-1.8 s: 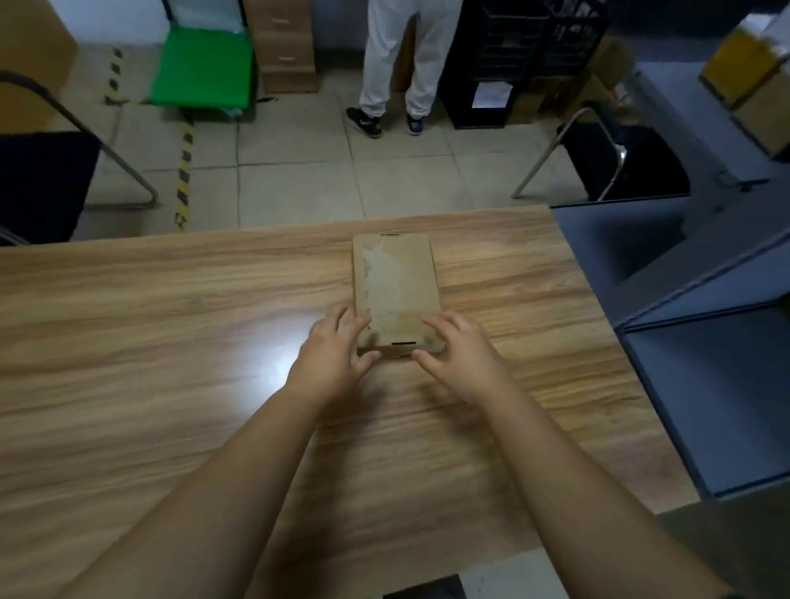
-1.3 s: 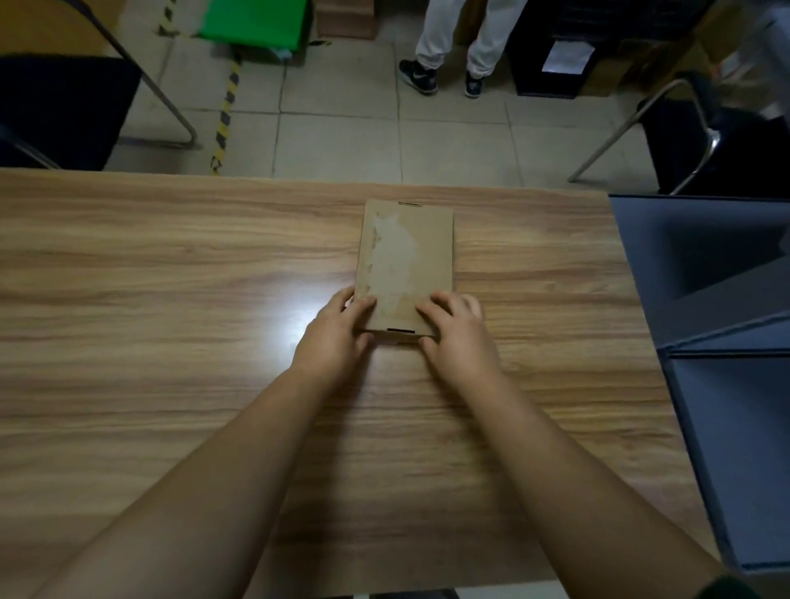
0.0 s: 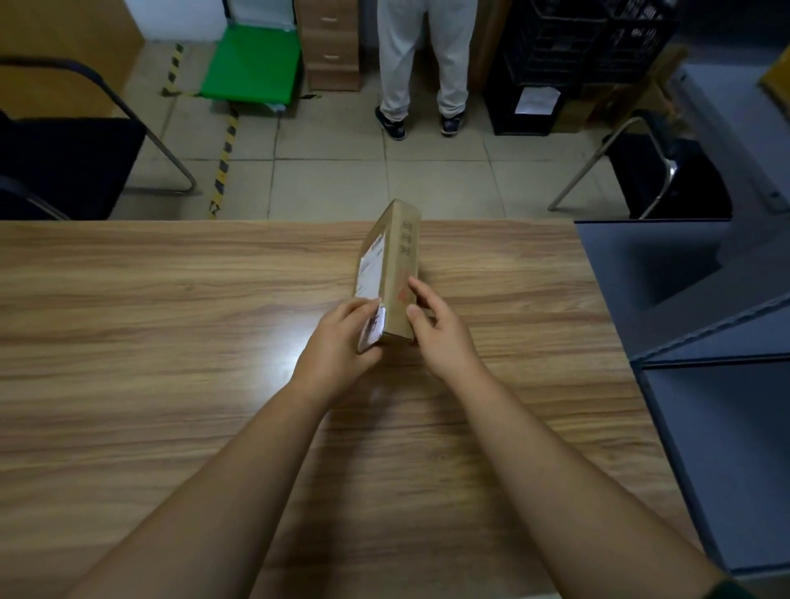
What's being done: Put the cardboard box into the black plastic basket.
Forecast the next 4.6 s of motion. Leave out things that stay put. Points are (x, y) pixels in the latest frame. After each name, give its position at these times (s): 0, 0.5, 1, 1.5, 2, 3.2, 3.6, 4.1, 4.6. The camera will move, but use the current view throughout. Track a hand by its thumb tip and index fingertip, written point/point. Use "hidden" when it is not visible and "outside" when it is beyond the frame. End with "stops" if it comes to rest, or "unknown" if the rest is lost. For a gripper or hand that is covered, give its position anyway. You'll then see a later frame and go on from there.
small flat cardboard box: (389, 272) (396, 298) (384, 294) (353, 208) outside hidden hidden hidden hidden
left hand: (379, 349)/(377, 303) (376, 359)/(359, 323) (361, 357)/(339, 300) (316, 303)/(285, 224) (170, 21)/outside unknown
right hand: (409, 308)/(407, 281) (412, 351)/(433, 311) (393, 363)/(427, 309) (370, 310)/(406, 235) (282, 36)/outside unknown

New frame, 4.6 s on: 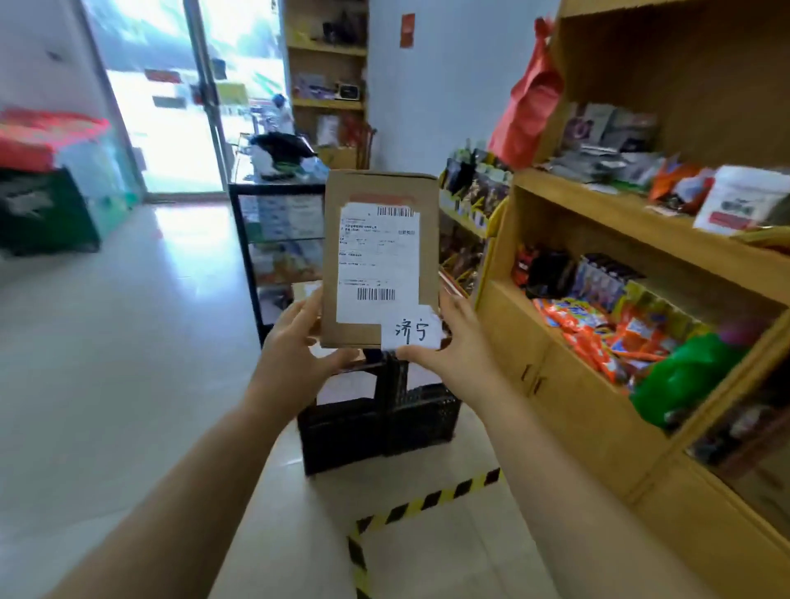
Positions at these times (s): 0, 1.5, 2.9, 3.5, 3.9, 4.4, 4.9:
small flat cardboard box: (380, 259) (510, 236) (436, 283) (443, 302) (441, 317) (440, 326) (439, 330)
left hand: (354, 353)/(330, 277) (490, 297)/(470, 247) (434, 310)/(417, 290) (445, 324)/(428, 311) (443, 336)/(428, 325) (440, 343)/(428, 336) (437, 349)/(429, 344)
right hand: (400, 348)/(423, 282) (525, 294)/(540, 254) (451, 308)/(458, 286) (459, 320)/(461, 301) (456, 330)/(456, 318) (454, 339)/(454, 327) (453, 343)/(453, 332)

